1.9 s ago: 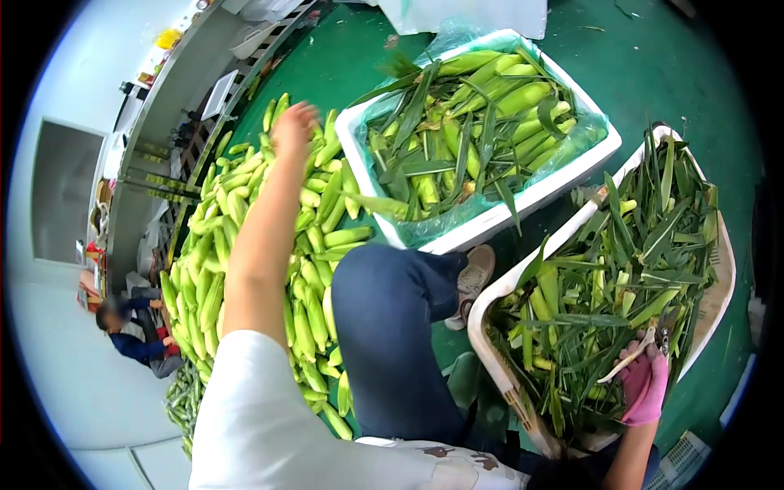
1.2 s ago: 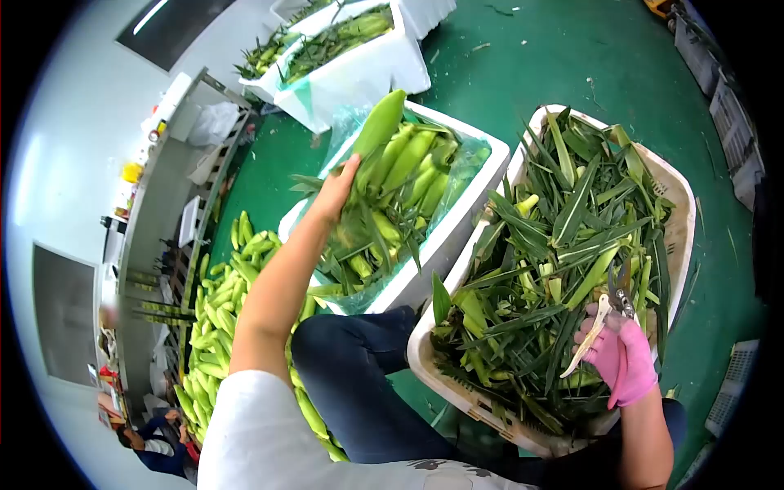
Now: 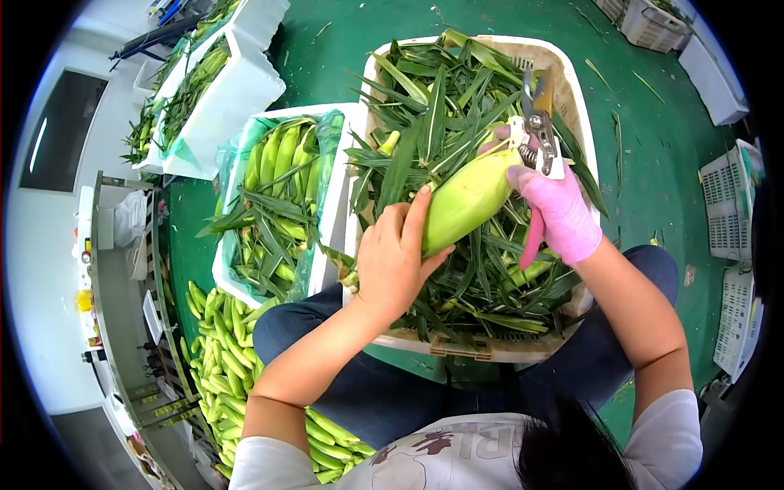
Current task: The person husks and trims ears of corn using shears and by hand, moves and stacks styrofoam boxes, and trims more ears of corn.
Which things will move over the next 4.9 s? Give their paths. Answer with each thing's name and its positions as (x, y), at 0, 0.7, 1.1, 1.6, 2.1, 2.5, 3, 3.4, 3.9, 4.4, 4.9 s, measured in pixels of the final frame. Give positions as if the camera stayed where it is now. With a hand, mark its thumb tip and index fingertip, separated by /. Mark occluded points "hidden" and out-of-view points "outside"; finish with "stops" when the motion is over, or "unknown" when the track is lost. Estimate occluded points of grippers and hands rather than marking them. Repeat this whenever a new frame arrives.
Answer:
pruning shears: (537, 132) (550, 145) (549, 150) (540, 140) (558, 132) (486, 213) (490, 219) (490, 225) (475, 277) (503, 217) (486, 204)
ear of corn: (463, 202) (485, 228) (482, 221) (460, 218) (435, 227) (446, 203) (435, 215) (408, 260) (398, 277) (202, 326) hidden
corn husk piece: hidden hidden hidden (501, 233) (505, 160) (480, 155) stops
left hand: (433, 251)/(425, 189) (481, 290)/(455, 214) (467, 259)/(441, 214) (437, 246)/(451, 217) (396, 235)/(415, 191) (426, 224)/(427, 192) (453, 232)/(429, 199) (424, 245)/(436, 239) (381, 289)/(418, 270) (184, 327)/(208, 300) (160, 311)/(161, 301)
right hand: (514, 171)/(501, 138) (532, 200)/(510, 132) (524, 192)/(520, 157) (527, 188)/(516, 165) (531, 174)/(530, 155) (467, 260)/(476, 210) (482, 264)/(487, 208) (494, 266)/(479, 235) (494, 323)/(456, 288) (520, 188)/(499, 205) (497, 181)/(480, 197)

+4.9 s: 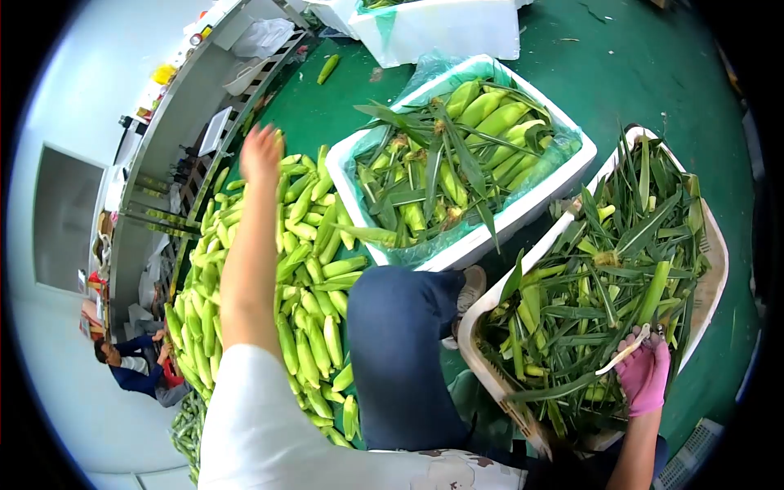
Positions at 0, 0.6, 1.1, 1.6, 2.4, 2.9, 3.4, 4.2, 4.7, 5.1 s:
pruning shears: (642, 339) (676, 345) (683, 364) (685, 354) (678, 345) (663, 349) (664, 367) (669, 364) (687, 354) (673, 342)
ear of corn: (461, 100) (498, 87) (654, 336) (646, 337) (656, 385) (655, 328) (630, 306) (658, 340) (573, 276) (215, 239)
corn husk piece: hidden hidden hidden hidden (647, 341) (600, 325) (654, 233) stops
left hand: (253, 144)/(260, 134) (485, 98)/(484, 119) (600, 360)/(629, 309) (597, 352)/(630, 309) (630, 343)/(656, 347) (646, 322)/(646, 301) (637, 292)/(627, 270) (652, 340)/(650, 302) (544, 223)/(570, 253) (237, 211)/(236, 206)
right hand: (664, 337)/(639, 329) (669, 363)/(658, 337) (661, 392)/(690, 348) (671, 361)/(665, 351) (681, 377)/(665, 347) (640, 372)/(654, 337) (643, 386)/(675, 348) (650, 397)/(648, 369) (700, 352)/(688, 344) (689, 345)/(666, 334)

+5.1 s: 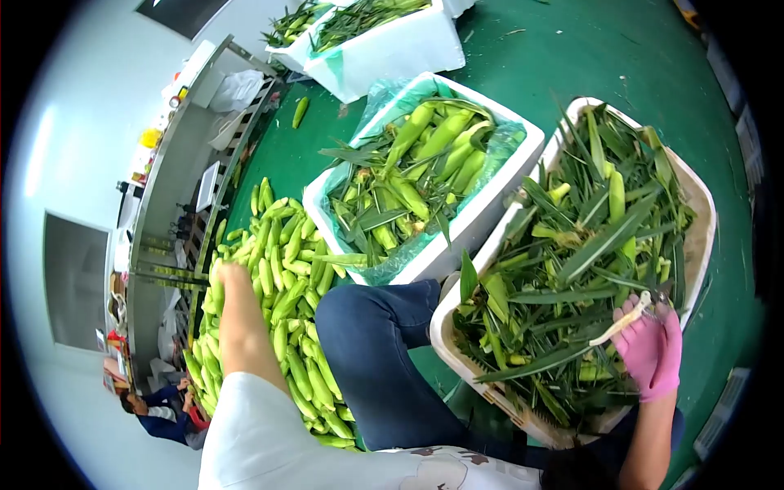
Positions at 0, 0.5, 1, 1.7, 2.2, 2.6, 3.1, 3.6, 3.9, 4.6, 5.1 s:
pruning shears: (647, 304) (663, 275) (658, 311) (639, 333) (633, 336) (605, 337) (705, 290) (632, 318) (619, 342) (630, 330) (562, 363)
ear of corn: (409, 132) (409, 127) (597, 263) (559, 322) (591, 264) (568, 268) (562, 268) (600, 262) (565, 332) (551, 319) (507, 363)
long corn husk leaf: hidden hidden hidden hidden hidden hidden (653, 254) (652, 275) stops
left hand: (235, 258)/(233, 253) (421, 140)/(398, 142) (560, 291)/(564, 248) (533, 322)/(551, 300) (563, 373)/(550, 365) (565, 266)/(566, 252) (546, 214)/(579, 226) (583, 295)/(580, 242) (585, 333)/(585, 321) (529, 350)/(557, 294) (507, 377)/(529, 352)
right hand: (668, 303)/(637, 297) (675, 284)/(649, 274) (635, 351)/(659, 293) (617, 362)/(635, 326) (606, 354)/(608, 319) (581, 356)/(592, 317) (684, 309)/(701, 282) (617, 358)/(637, 302) (601, 380)/(612, 313) (614, 359)/(606, 338) (550, 391)/(555, 355)

